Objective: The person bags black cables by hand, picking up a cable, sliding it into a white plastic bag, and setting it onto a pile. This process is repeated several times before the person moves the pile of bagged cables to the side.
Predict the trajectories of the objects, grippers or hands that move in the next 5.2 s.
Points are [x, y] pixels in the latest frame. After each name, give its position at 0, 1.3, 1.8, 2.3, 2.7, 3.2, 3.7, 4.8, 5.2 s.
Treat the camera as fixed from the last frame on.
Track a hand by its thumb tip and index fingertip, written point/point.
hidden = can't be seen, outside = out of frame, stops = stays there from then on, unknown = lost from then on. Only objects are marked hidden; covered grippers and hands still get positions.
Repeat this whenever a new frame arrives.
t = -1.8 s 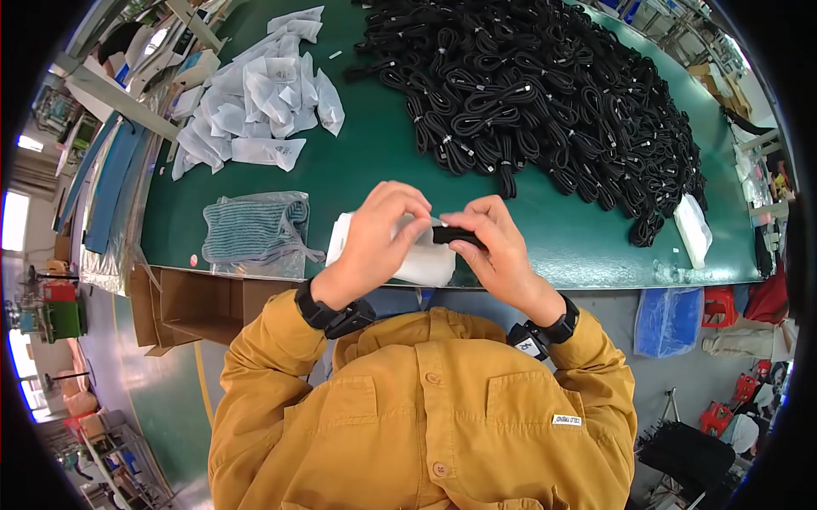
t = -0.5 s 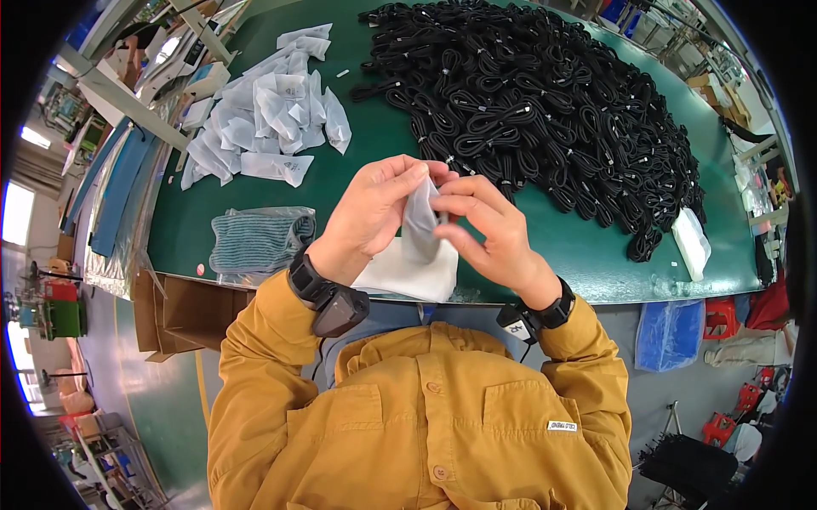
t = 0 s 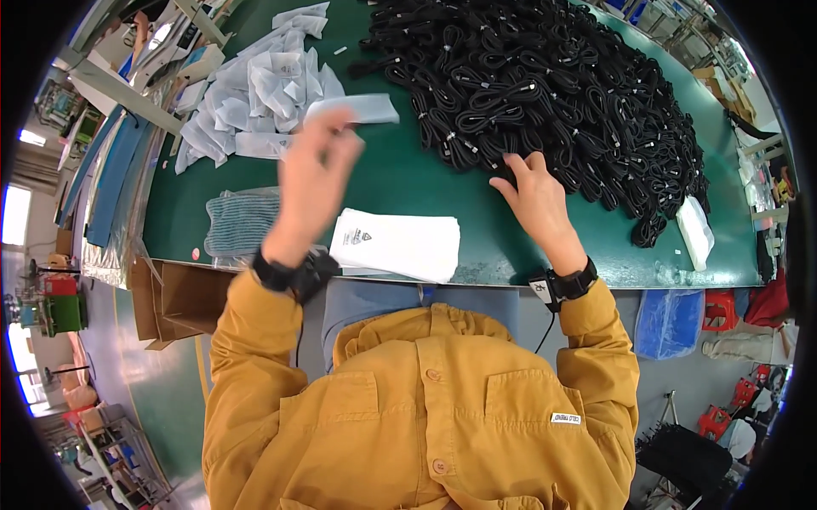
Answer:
white plastic bag: [355, 110] [339, 121] stops
coiled black cable: [513, 166] [477, 242] [465, 253] [445, 221] hidden hidden hidden hidden hidden
white plastic bag: hidden [388, 243] [394, 243] [419, 229] [350, 107] [342, 98] stops
coiled black cable: hidden [451, 150] [451, 150] [451, 150] [453, 149] [468, 192] [462, 250] [461, 221] hidden
white plastic bag: hidden hidden hidden hidden hidden [388, 243] [390, 243] [418, 243] [409, 206]
left hand: [354, 140]/[347, 119] [429, 250]/[425, 247] [424, 245]/[420, 238] [424, 217]/[421, 214] [344, 95]/[340, 82] [433, 258]/[430, 251] [423, 245]/[422, 241] [437, 220]/[432, 215] [402, 142]/[417, 136]
right hand: [506, 177]/[513, 166] [485, 256]/[490, 236] [479, 265]/[477, 248] [458, 233]/[453, 206] [454, 164]/[453, 148] [473, 216]/[476, 195] [481, 266]/[470, 239] [458, 234]/[467, 208] [450, 195]/[444, 179]

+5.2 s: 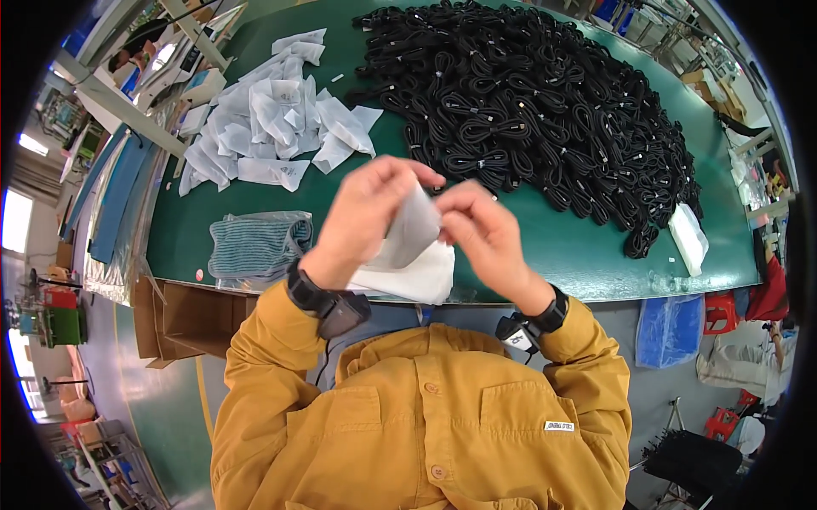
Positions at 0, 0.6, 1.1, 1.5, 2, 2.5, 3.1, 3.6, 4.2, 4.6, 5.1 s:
white plastic bag: [408, 227] [398, 132] stops
coiled black cable: [474, 185] [473, 191] [468, 265] [461, 276] [461, 276] [433, 249] hidden hidden hidden hidden hidden
white plastic bag: hidden [390, 262] [390, 263] [390, 263] [390, 262] [426, 253] [387, 175] stops
coiled black cable: hidden hidden [468, 185] [468, 185] [468, 185] [468, 185] [479, 202] [480, 250] [470, 281] hidden hidden
white plastic bag: hidden hidden hidden hidden hidden hidden [390, 261] [391, 263] [408, 251] [401, 196] [367, 134]
coiled black cable: hidden hidden [438, 174] [438, 174] [438, 174] [438, 174] [438, 174] [438, 174] [438, 174] [438, 174] [463, 213]
left hand: [402, 165]/[416, 160] [431, 283]/[430, 275] [425, 266]/[421, 264] [425, 266]/[423, 261] [427, 268]/[428, 263] [418, 221]/[422, 226] [437, 283]/[438, 273] [433, 271]/[428, 268] [439, 274]/[435, 270] [375, 170]/[379, 167] [435, 284]/[433, 272]
right hand: [447, 216]/[442, 200] [489, 194]/[490, 172] [481, 281]/[473, 250] [484, 279]/[452, 261] [459, 285]/[459, 265] [458, 255]/[464, 236] [489, 224]/[494, 201] [499, 273]/[497, 255] [480, 286]/[480, 264] [452, 204]/[447, 182] [476, 228]/[476, 211]

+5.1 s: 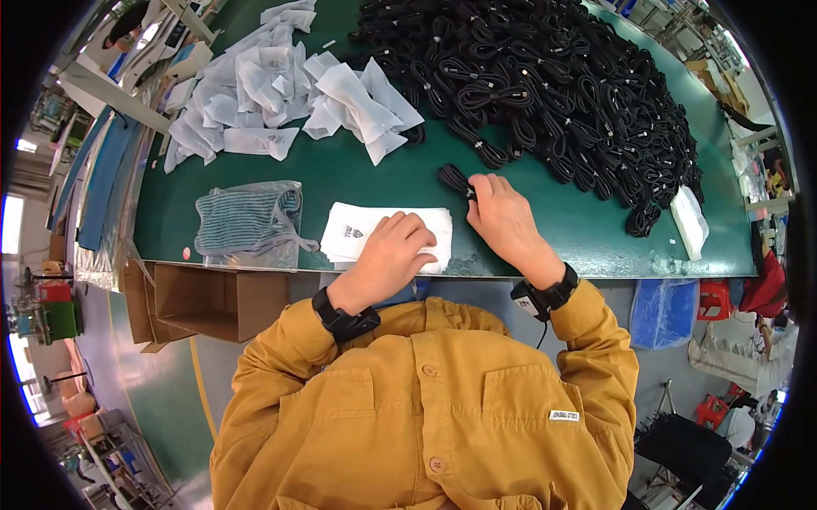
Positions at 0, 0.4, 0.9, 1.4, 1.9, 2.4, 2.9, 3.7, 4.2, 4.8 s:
white plastic bag: [392, 96] [392, 96] [392, 96] [392, 96] [392, 96] [375, 92] [348, 67] [338, 60] stops
coiled black cable: [461, 184] [476, 240] [465, 253] [458, 218] hidden hidden hidden hidden hidden hidden
white plastic bag: [383, 235] [384, 237] [386, 235] [418, 224] [350, 100] [337, 114] hidden hidden hidden hidden
coiled black cable: hidden hidden hidden hidden hidden hidden hidden [491, 169] [532, 236] [538, 228]
left hand: [431, 257]/[429, 245] [430, 249]/[426, 247] [423, 241]/[420, 236] [428, 211]/[426, 208] [318, 72]/[322, 75] [365, 181]/[386, 129] [332, 137]/[337, 99] [285, 236]/[277, 221] [321, 231]/[320, 214] [437, 258]/[437, 242]
right hand: [474, 199]/[474, 182] [490, 252]/[488, 230] [492, 266]/[478, 248] [458, 226]/[453, 201] [432, 121]/[422, 108] [411, 101]/[395, 83] [397, 99]/[396, 69] [483, 175]/[483, 150] [530, 238]/[535, 220] [536, 231]/[543, 217]

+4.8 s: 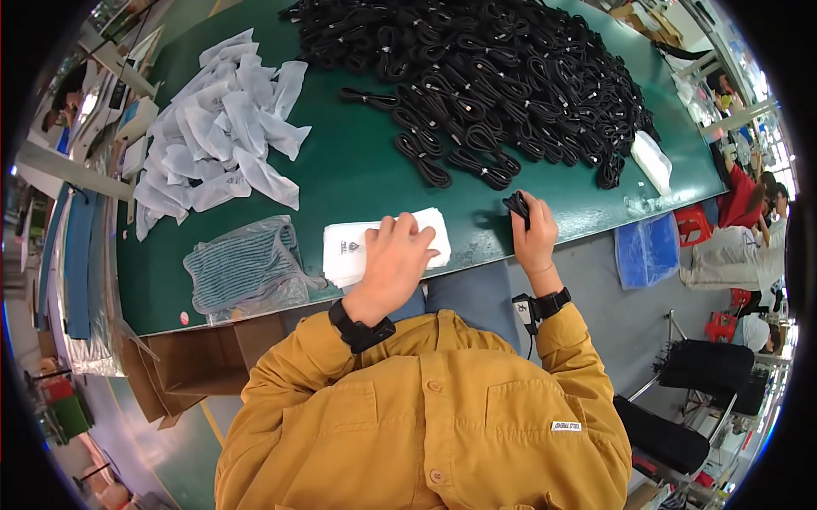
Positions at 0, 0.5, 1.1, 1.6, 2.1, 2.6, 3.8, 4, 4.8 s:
coiled black cable: [518, 208] [507, 202] [458, 241] hidden hidden hidden hidden hidden hidden
white plastic bag: [383, 246] [383, 247] [391, 238] [411, 212] [334, 140] stops
coiled black cable: hidden hidden [487, 170] [475, 169] [465, 169] [444, 192] [450, 241] [454, 233] [443, 247]
white plastic bag: hidden hidden hidden hidden [449, 258] [449, 258] [399, 248] [394, 247] [458, 237]
left hand: [434, 259]/[431, 244] [424, 249]/[423, 244] [423, 232]/[417, 231] [393, 191]/[391, 191] [397, 247]/[401, 233] [399, 253]/[397, 248] [412, 242]/[408, 242] [406, 247]/[401, 244] [411, 254]/[411, 250]
right hand: [517, 211]/[520, 196] [505, 214]/[507, 199] [475, 248]/[463, 228] [436, 230]/[441, 205] [469, 183]/[478, 175] [464, 211]/[462, 199] [474, 252]/[465, 232] [475, 248]/[465, 228] [438, 232]/[430, 243]

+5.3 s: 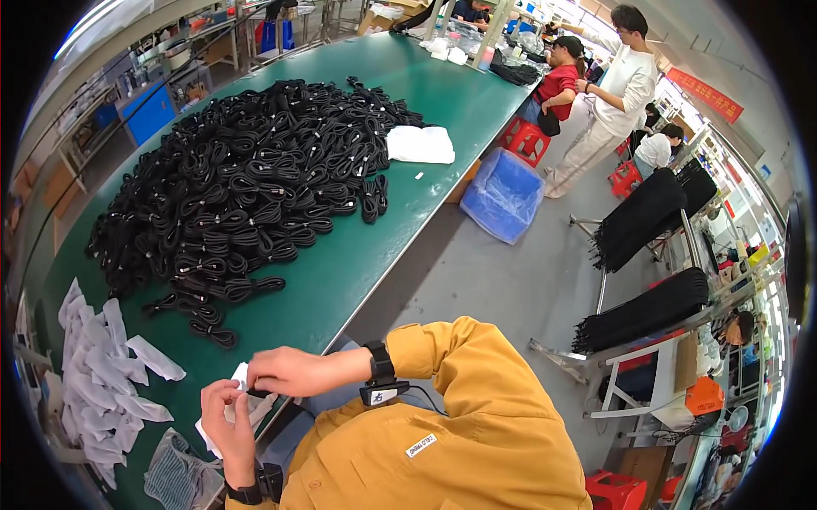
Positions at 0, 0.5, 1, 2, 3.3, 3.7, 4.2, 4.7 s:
white plastic bag: [250, 405] [223, 406] [99, 382] [99, 382] [99, 382] [99, 382] [99, 382] hidden
coiled black cable: [253, 288] [253, 288] [258, 277] [266, 344] [212, 382] [199, 387] hidden hidden
white plastic bag: hidden hidden [238, 405] [238, 412] [228, 393] [238, 391] [245, 384] [129, 341]
left hand: [240, 398]/[236, 398] [196, 393]/[200, 391] [215, 395]/[203, 382] [254, 392]/[251, 394] [188, 366]/[196, 364] [180, 365]/[192, 361] [178, 362]/[192, 357] [252, 396]/[238, 385]
right hand: [258, 378]/[258, 379] [231, 401]/[230, 393] [270, 292]/[262, 284] [281, 346]/[269, 337] [226, 377]/[212, 372] [220, 387]/[207, 387] [208, 374]/[203, 372] [242, 341]/[232, 334]

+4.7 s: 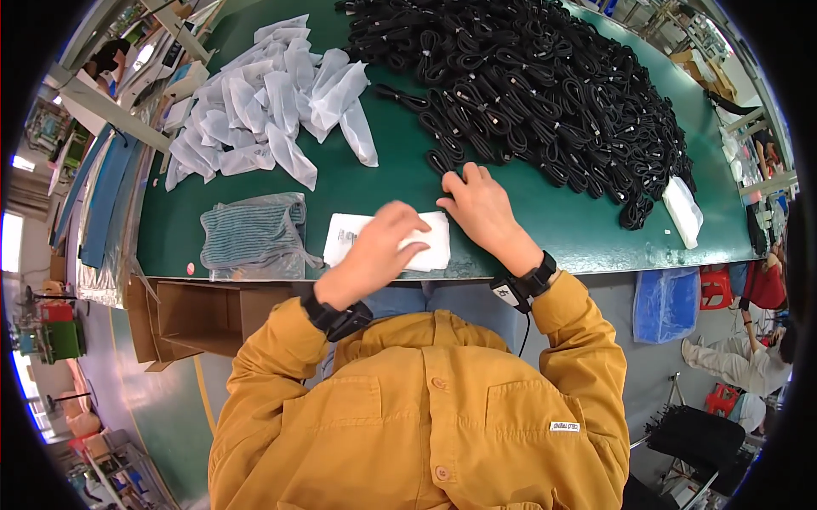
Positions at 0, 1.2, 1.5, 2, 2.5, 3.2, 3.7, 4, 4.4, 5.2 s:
coiled black cable: [444, 167] [471, 246] [461, 251] [458, 245] hidden hidden hidden hidden hidden hidden
white plastic bag: [383, 240] [384, 243] [385, 240] [399, 247] [356, 125] [374, 118] stops
left hand: [423, 244]/[424, 225] [424, 243]/[420, 239] [421, 235]/[415, 233] [410, 230]/[407, 227] [300, 108]/[315, 99] [378, 303]/[378, 304] [399, 319]/[398, 321] [385, 329]/[384, 332] [306, 398]/[310, 402] [278, 240]/[274, 224]
right hand: [451, 194]/[452, 181] [473, 257]/[474, 236] [468, 265]/[469, 246] [428, 250]/[431, 234] [437, 185]/[444, 175] [488, 391]/[491, 387] [487, 404]/[487, 401] [483, 400]/[487, 398] [503, 260]/[495, 249] [489, 196]/[490, 171]

